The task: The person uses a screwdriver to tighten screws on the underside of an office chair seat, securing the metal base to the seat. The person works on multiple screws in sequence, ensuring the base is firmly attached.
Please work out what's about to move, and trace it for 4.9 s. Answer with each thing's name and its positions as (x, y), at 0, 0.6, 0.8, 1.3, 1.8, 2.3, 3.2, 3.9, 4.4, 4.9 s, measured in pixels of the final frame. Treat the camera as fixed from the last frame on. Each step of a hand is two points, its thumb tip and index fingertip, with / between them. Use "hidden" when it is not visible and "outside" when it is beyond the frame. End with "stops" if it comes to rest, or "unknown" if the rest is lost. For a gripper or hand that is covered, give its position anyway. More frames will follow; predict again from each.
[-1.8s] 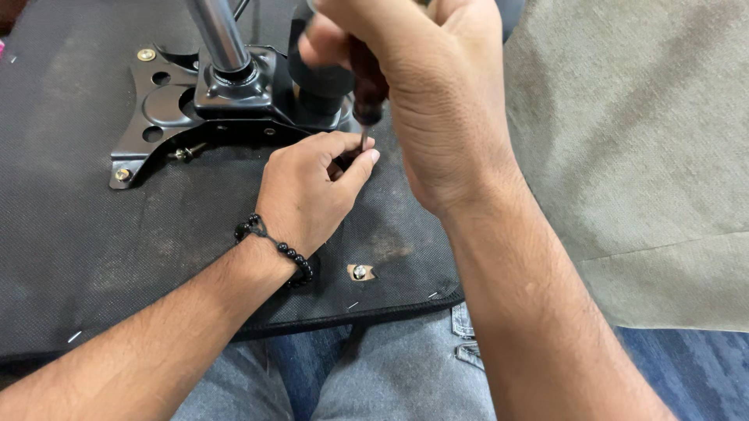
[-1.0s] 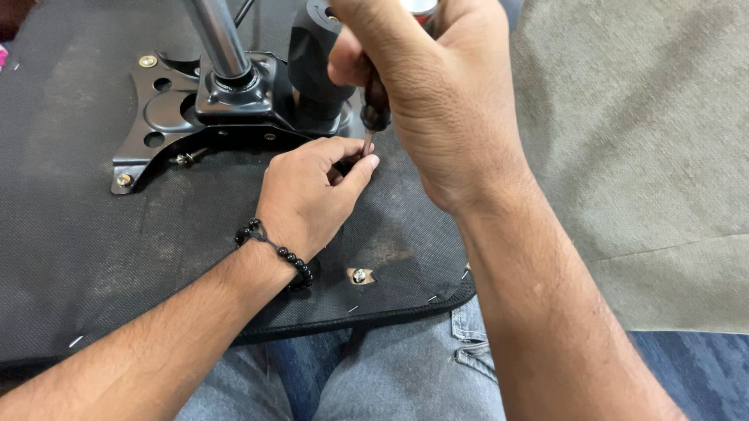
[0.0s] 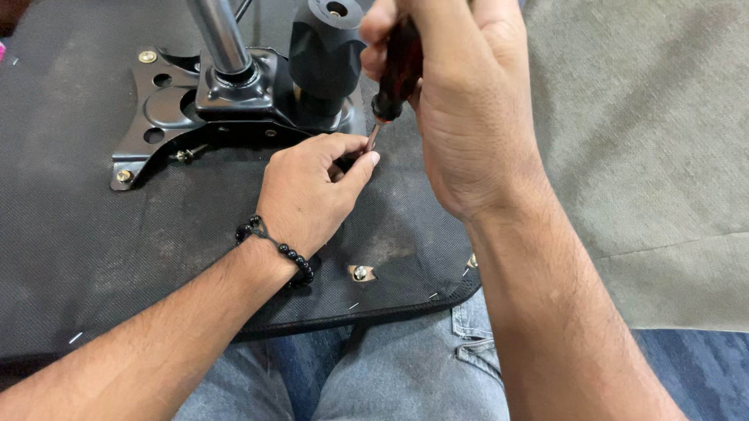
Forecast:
red and black screwdriver: (398, 70) (402, 66) (380, 68) (401, 66) (404, 68) (386, 66) (391, 68) (393, 73) (388, 84) (384, 74)
right hand: outside/(375, 15) outside/(406, 14) outside/(380, 19) outside/(414, 36) outside/(399, 25) outside/(407, 8) outside/(405, 10) outside/(398, 34) outside/(371, 50) outside/(384, 19)

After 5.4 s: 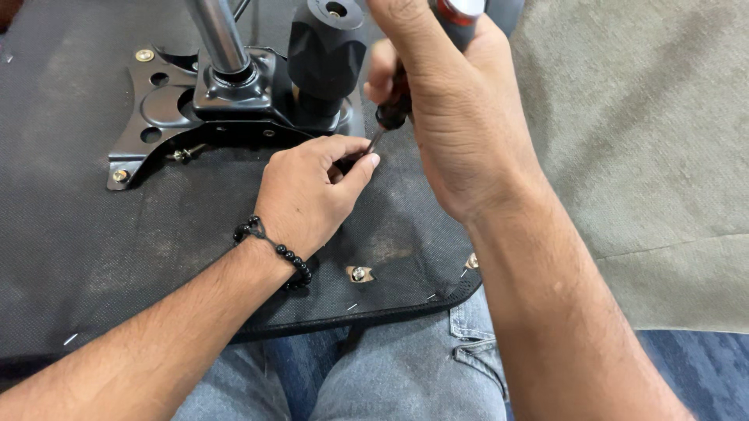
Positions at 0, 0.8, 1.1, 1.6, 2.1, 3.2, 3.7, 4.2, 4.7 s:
red and black screwdriver: (400, 89) (396, 89) (398, 83) (376, 86) (387, 69) (429, 82) (379, 68) (386, 82) (389, 74)
right hand: outside/(374, 40) outside/(363, 23) outside/(392, 34) (356, 23)/(369, 39) outside/(377, 21) (429, 8)/(407, 36) outside/(363, 31) outside/(375, 15) outside/(379, 36)

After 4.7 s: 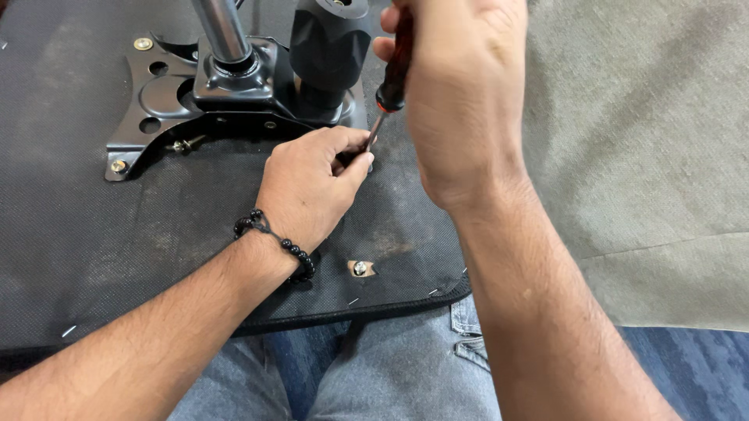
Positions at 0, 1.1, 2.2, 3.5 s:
red and black screwdriver: (398, 63) (356, 61) (437, 69) (355, 64)
right hand: outside/(388, 24) outside/(331, 18) outside/(449, 69) outside/(330, 51)

